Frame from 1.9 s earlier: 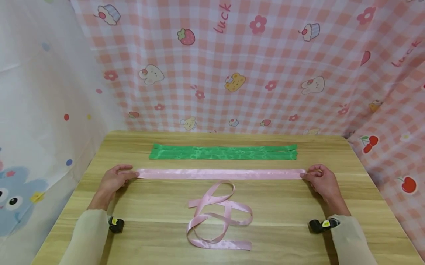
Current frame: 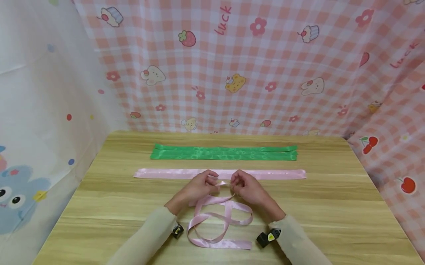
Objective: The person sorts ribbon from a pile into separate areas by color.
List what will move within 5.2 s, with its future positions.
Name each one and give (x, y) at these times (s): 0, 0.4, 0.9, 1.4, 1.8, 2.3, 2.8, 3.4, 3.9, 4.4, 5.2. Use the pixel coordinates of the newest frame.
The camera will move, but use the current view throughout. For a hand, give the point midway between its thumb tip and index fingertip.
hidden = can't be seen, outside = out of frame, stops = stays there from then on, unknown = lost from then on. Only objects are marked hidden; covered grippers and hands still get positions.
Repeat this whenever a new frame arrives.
pink satin ribbon: (212, 191) (216, 186) (220, 189) (222, 184) (223, 182) (221, 184) (220, 186) (221, 185) stops
left hand: (218, 181) (220, 178) (219, 179) (201, 176) (181, 173) (155, 175) (146, 175) (140, 173) (136, 173) stops
right hand: (230, 183) (230, 181) (230, 182) (254, 176) (273, 177) (289, 180) (294, 181) (299, 182) (300, 179) (300, 178) (300, 176)

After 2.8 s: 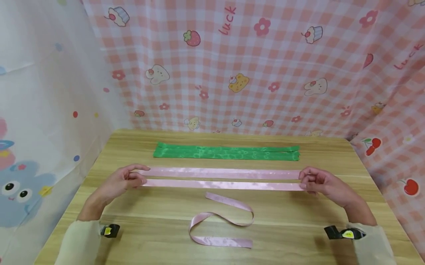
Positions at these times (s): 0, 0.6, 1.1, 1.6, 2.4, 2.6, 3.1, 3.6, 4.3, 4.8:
left hand: (149, 173) (144, 171) (140, 171) (138, 171) (140, 171) (140, 171) (140, 170) (139, 168) (191, 192) (205, 206)
right hand: (296, 180) (301, 182) (302, 180) (302, 178) (302, 176) (303, 176) (303, 175) (302, 173) (252, 195) (227, 212)

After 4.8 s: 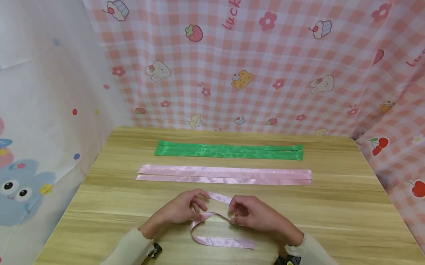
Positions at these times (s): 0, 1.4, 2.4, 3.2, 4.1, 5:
pink satin ribbon: (218, 214) (217, 210) (219, 201) (219, 193) (221, 190) (223, 188)
left hand: (206, 205) (200, 191) (189, 189) (153, 180) (140, 177) (139, 175)
right hand: (229, 213) (232, 210) (243, 197) (287, 189) (304, 188) (309, 183)

